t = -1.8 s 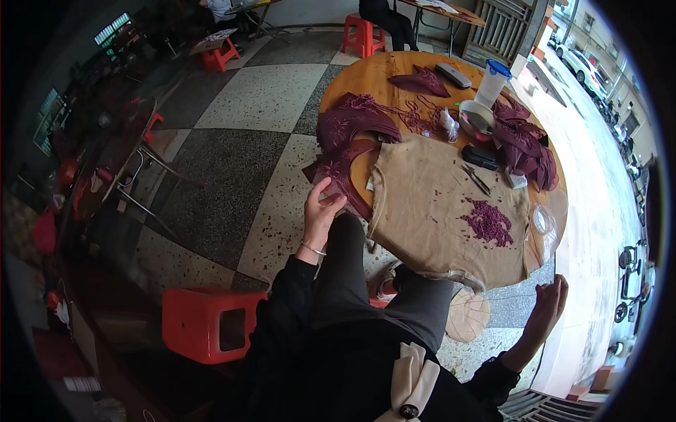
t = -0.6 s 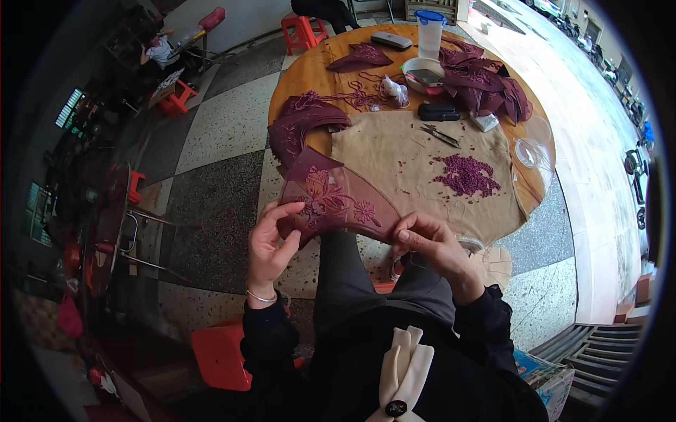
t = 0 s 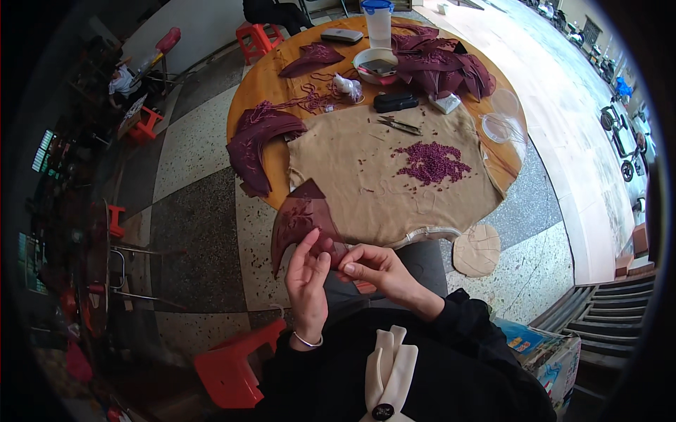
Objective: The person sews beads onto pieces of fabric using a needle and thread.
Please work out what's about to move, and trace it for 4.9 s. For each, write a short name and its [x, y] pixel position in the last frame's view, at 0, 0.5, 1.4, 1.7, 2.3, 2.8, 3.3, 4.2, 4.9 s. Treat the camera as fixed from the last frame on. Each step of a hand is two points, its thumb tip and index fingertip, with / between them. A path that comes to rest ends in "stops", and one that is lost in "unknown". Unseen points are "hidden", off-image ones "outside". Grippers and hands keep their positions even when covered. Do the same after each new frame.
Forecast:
maroon embroidered mesh fabric piece: [306, 222] [291, 229] [285, 227] [284, 226] [301, 205] [273, 207] [201, 248] [307, 226] [328, 232]
sewing needle with thread: [338, 268] [338, 262] [333, 259] [335, 257] [405, 206] [445, 175] [423, 199] [369, 254] hidden
left hand: [321, 255]/[309, 230] [331, 260]/[310, 229] [334, 265]/[316, 233] [336, 261]/[328, 232] [352, 260]/[333, 224] [226, 262]/[273, 221] [176, 269]/[185, 252] [343, 276]/[324, 232] [360, 280]/[348, 236]
right hand: [348, 268]/[342, 269] [351, 270]/[346, 258] [347, 268]/[343, 257] [349, 266]/[347, 252] [356, 236]/[341, 239] [449, 175]/[449, 171] [602, 234]/[595, 231] [375, 253]/[368, 247] [372, 275]/[361, 267]

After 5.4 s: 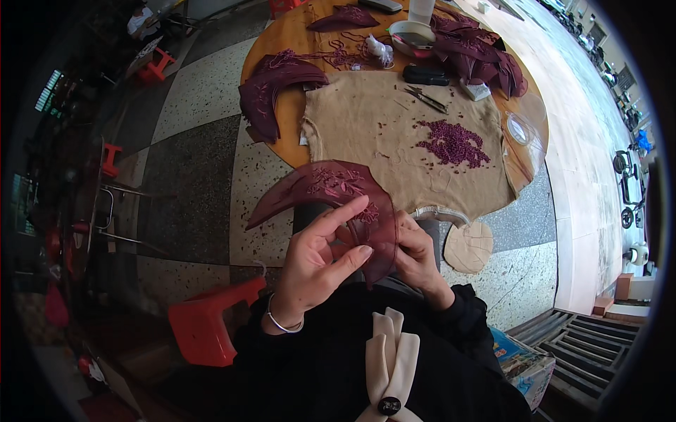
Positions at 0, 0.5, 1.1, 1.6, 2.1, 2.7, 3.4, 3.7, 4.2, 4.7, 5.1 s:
maroon embroidered mesh fabric piece: [338, 190] [341, 190] [319, 186] [277, 195] [279, 200] [267, 203] [231, 207] [224, 206] [192, 179] [163, 183] [218, 158]
sewing needle with thread: hidden hidden [361, 235] [382, 242] [403, 249] [428, 262] hidden hidden hidden hidden hidden
left hand: [368, 250]/[359, 199] [369, 252]/[364, 201] [365, 244]/[359, 196] [325, 238]/[306, 197] [327, 241]/[307, 200] [314, 237]/[294, 200] [265, 213]/[245, 195] [240, 206]/[217, 194] [201, 186]/[181, 174] [165, 200]/[151, 184] [222, 178]/[208, 155]
right hand: [377, 243]/[367, 236] [377, 246]/[368, 240] [385, 238]/[383, 223] [632, 268]/[642, 244] [407, 253]/[408, 245] [430, 272]/[433, 266] [612, 324]/[618, 309] [618, 327]/[624, 316] [590, 293]/[599, 272] [567, 272]/[569, 263] [560, 282]/[559, 282]

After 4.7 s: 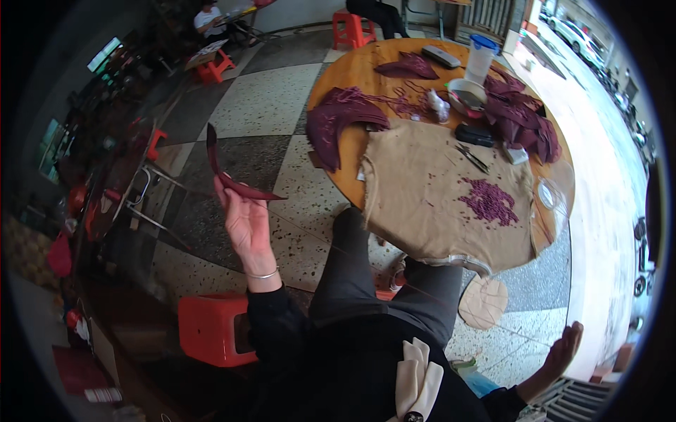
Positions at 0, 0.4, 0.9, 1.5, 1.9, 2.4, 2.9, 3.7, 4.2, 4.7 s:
maroon embroidered mesh fabric piece: [230, 179] [282, 173] [360, 132] stops
sewing needle with thread: hidden hidden [463, 239] [434, 212] [435, 213] [434, 212] [434, 212] [435, 211] [432, 225] [441, 228]
left hand: [226, 195]/[214, 176] [287, 191]/[276, 167] [369, 165]/[356, 145] [427, 209]/[429, 203] [426, 210]/[428, 203] [425, 210]/[428, 203] [425, 210]/[428, 203] [431, 214]/[435, 202] [429, 226]/[426, 227] [378, 222]/[380, 223]
right hand: [572, 333]/[575, 325] [564, 344]/[563, 344] [469, 247]/[470, 241] [443, 226]/[444, 216] [443, 226]/[445, 216] [442, 223]/[443, 214] [442, 221]/[443, 213] [443, 223]/[442, 206] [440, 245]/[441, 221] [448, 245]/[450, 228]

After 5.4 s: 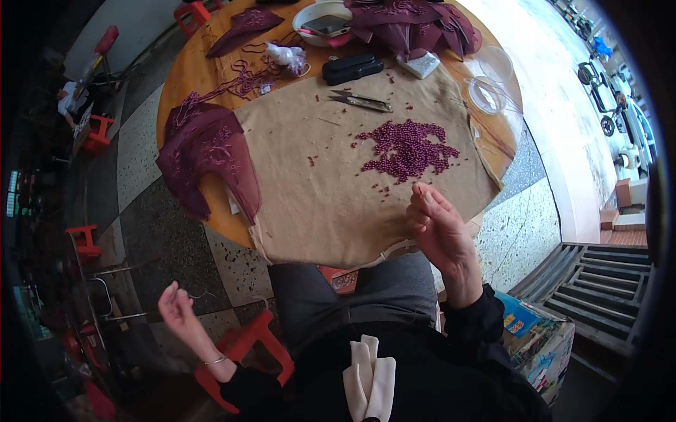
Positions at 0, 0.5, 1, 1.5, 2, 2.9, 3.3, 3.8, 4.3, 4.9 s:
sewing needle with thread: [416, 185] [417, 186] [395, 205] [389, 208] [391, 207] [390, 195] [355, 174] [326, 161] stops
left hand: [179, 293]/[171, 286] [294, 274]/[272, 261] [300, 263]/[290, 248] [301, 270]/[292, 255] [301, 270]/[292, 255] [299, 267]/[291, 252] [296, 258]/[286, 244] stops
right hand: [430, 194]/[414, 185] [427, 196]/[408, 185] [404, 216]/[403, 205] [401, 220]/[399, 209] [403, 218]/[400, 207] [400, 207]/[398, 196] [366, 183]/[364, 174] [341, 171]/[334, 162] [342, 169]/[336, 159] [340, 165]/[335, 157]

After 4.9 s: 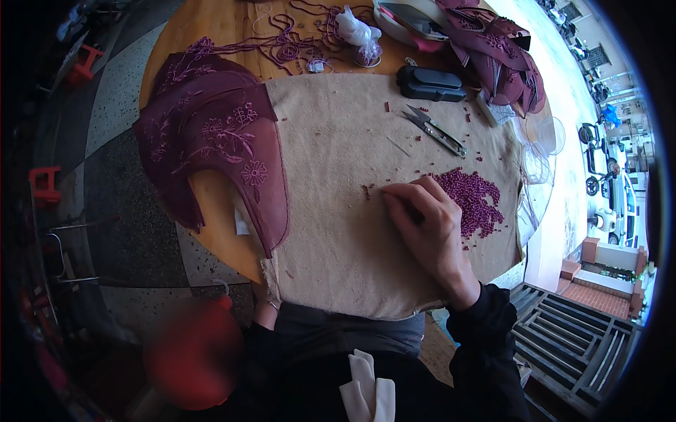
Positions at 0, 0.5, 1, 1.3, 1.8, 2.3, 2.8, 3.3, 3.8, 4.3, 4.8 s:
sewing needle with thread: [378, 189] [376, 190] [375, 191] [375, 191] [381, 190] [368, 194] [371, 190] [366, 188] [369, 189] [364, 182] [369, 185]
left hand: [277, 259]/[267, 244] [279, 257]/[269, 241] [280, 256]/[270, 241] [277, 258]/[268, 242] [275, 257]/[267, 242] [274, 258]/[265, 243] [254, 259]/[238, 246] [368, 233]/[367, 202] unknown
right hand: [393, 202]/[391, 191] [392, 203]/[391, 192] [391, 204]/[387, 193] [392, 203]/[388, 192] [393, 205]/[391, 193] [384, 205]/[380, 195] [386, 201]/[383, 190] [382, 198]/[379, 187] [386, 200]/[383, 189] [386, 201]/[378, 187] [384, 199]/[380, 185]

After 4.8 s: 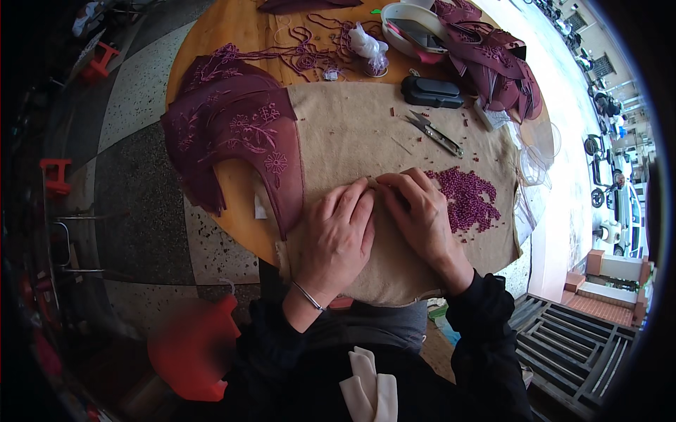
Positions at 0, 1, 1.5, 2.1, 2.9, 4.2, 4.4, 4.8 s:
sewing needle with thread: [375, 180] [351, 179] [347, 177] [341, 173] [335, 168] [372, 184] [372, 186] [367, 188]
right hand: [388, 193]/[384, 180] [366, 190]/[361, 179] [362, 187]/[356, 177] unknown

